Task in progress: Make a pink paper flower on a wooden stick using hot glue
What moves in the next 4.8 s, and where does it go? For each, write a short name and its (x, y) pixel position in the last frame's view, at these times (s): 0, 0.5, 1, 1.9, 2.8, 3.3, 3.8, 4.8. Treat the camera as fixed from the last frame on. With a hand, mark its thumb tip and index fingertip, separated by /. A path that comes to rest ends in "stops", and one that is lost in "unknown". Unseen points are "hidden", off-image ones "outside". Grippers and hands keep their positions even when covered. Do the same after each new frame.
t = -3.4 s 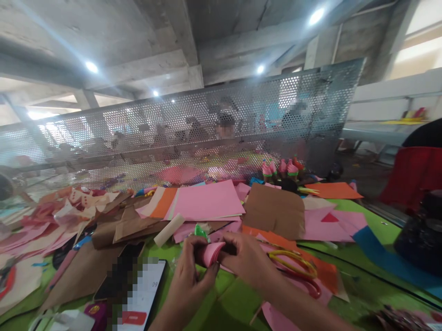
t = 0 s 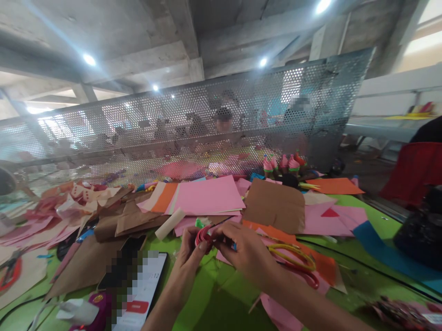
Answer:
right hand: (216, 244)/(209, 241) (216, 244)/(210, 246) (213, 245)/(206, 246) (215, 242)/(204, 241) (214, 241)/(206, 233) stops

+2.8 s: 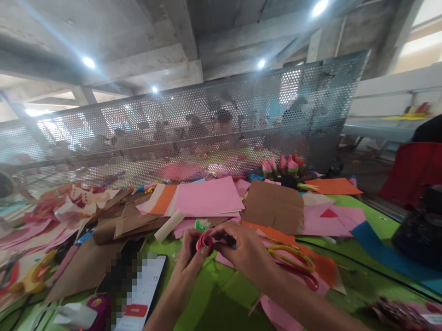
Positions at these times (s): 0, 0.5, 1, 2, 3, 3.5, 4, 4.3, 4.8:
right hand: (213, 243)/(205, 235) (215, 245)/(203, 233) (215, 247)/(203, 236) (214, 245)/(204, 236) (213, 243)/(203, 239) (211, 249)/(208, 253) (211, 251)/(214, 253) (211, 252)/(212, 256) (214, 252)/(211, 251)

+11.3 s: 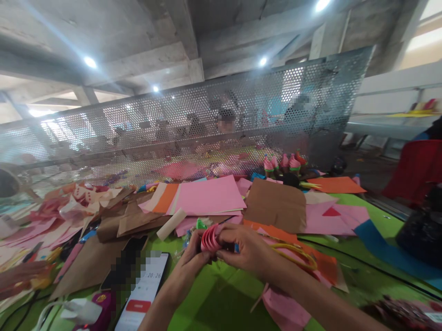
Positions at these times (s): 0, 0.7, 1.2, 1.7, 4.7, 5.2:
right hand: (220, 252)/(220, 257) (220, 251)/(216, 257) (219, 252)/(226, 257) (218, 254)/(221, 257) (211, 261)/(210, 259) (214, 259)/(213, 259)

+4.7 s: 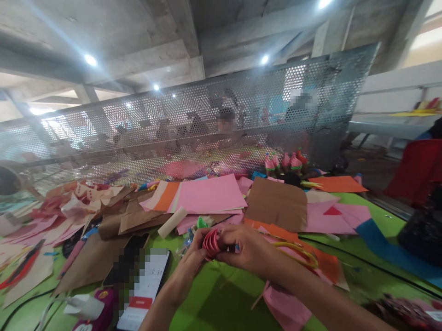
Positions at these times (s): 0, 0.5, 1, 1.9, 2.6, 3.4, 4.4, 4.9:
right hand: (212, 259)/(211, 257) (216, 257)/(214, 257) (213, 259)/(215, 259) (215, 250)/(210, 255) (216, 250)/(212, 253) (215, 249)/(212, 254) (218, 246)/(213, 250) (219, 251)/(215, 253)

